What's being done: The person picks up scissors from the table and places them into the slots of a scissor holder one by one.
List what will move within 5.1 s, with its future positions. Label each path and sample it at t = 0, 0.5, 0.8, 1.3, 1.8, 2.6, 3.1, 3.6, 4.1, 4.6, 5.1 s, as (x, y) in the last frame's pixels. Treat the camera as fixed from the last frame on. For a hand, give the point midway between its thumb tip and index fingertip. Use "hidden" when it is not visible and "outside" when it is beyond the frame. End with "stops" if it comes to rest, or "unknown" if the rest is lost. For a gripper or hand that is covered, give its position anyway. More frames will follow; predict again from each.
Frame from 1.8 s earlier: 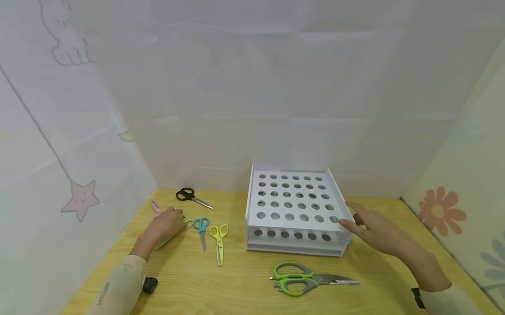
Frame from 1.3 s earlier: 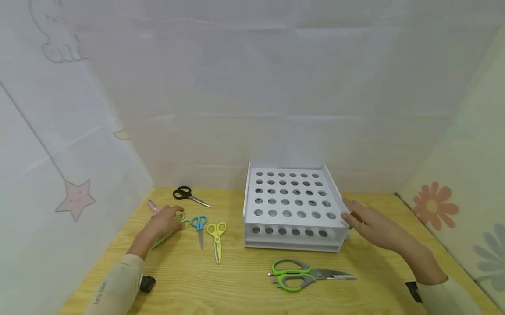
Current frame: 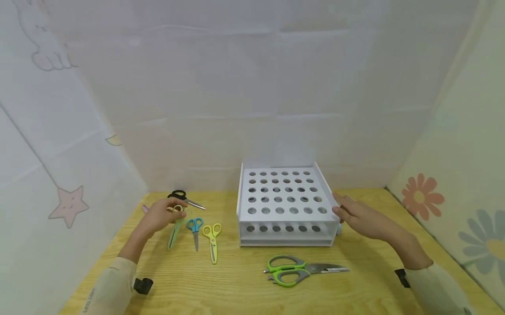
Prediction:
small light green scissors: (175, 222) (195, 214) (209, 204) (231, 189) (239, 195) (254, 208) stops
left hand: (190, 210) (204, 200) (216, 191) (230, 177) (243, 185) (263, 205) (265, 205) (265, 204) (255, 191) (242, 185) (224, 194)

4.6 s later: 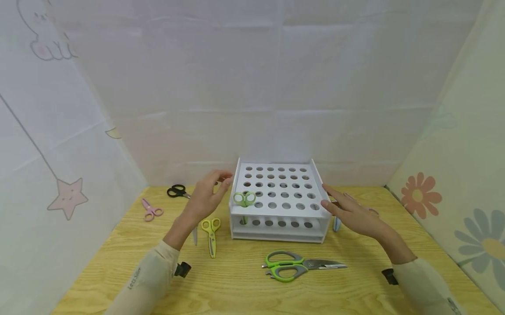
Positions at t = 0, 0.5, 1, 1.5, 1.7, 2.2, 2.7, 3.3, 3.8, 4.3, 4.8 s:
blue-handled scissors: (195, 235) (195, 235) (195, 235) (195, 225) (195, 226) (195, 225) (193, 226) (194, 221) (199, 212) (210, 205) (221, 203)
left hand: (236, 178) (218, 186) (204, 204) (200, 217) (200, 217) (201, 218) (201, 217) (204, 209) (208, 200) (222, 193) (231, 193)

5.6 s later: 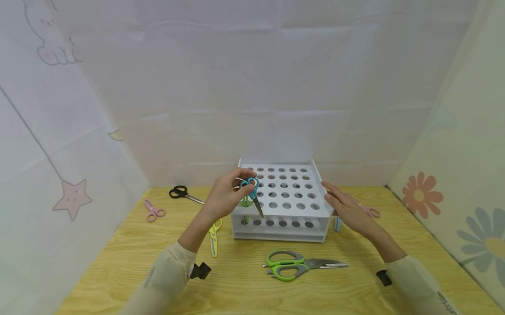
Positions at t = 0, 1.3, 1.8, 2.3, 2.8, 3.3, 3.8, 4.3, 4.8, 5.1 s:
blue-handled scissors: (253, 194) (259, 200) stops
left hand: (259, 183) (272, 194) (272, 199) (271, 196) (255, 181) (240, 183) (226, 195) (221, 210) (220, 228) (220, 227)

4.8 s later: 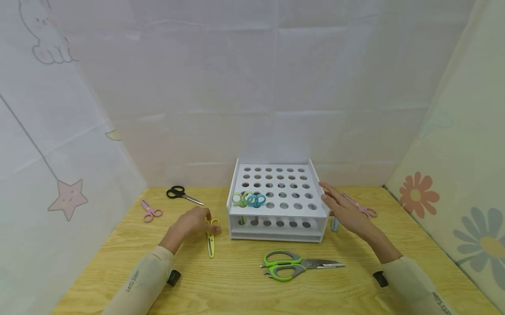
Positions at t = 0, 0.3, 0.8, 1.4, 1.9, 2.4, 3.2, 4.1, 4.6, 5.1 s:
yellow scissors: (211, 235) (211, 235) (210, 234) (207, 232) (207, 227) (205, 223) (205, 213) (214, 189) (222, 175) (229, 170)
left hand: (218, 227) (218, 227) (219, 228) (220, 227) (219, 222) (217, 216) (218, 202) (224, 178) (231, 165) (234, 159)

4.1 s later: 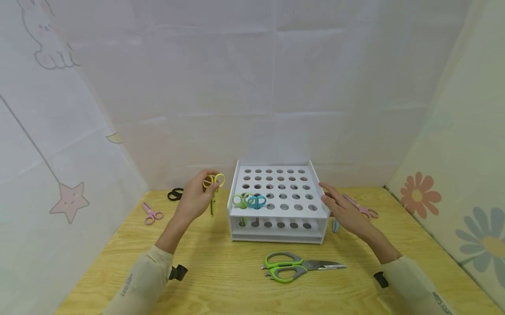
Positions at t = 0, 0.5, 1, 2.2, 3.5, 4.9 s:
yellow scissors: (213, 190) (221, 176) (228, 171) (241, 185) (243, 193) (244, 194)
left hand: (224, 179) (231, 165) (234, 160) (249, 177) (250, 185) (237, 170)

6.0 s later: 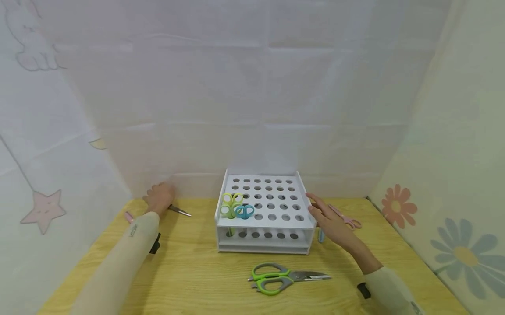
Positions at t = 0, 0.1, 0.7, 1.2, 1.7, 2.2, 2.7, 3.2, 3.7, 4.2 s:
black-handled scissors: (172, 208) (172, 208) (173, 208) (174, 208) (178, 208) (181, 200) (184, 196) (186, 189) (195, 181) (205, 168)
left hand: (171, 192) (171, 197) (169, 207) (172, 206) (182, 204) (184, 189) (187, 181) (192, 172) (201, 165) (215, 150)

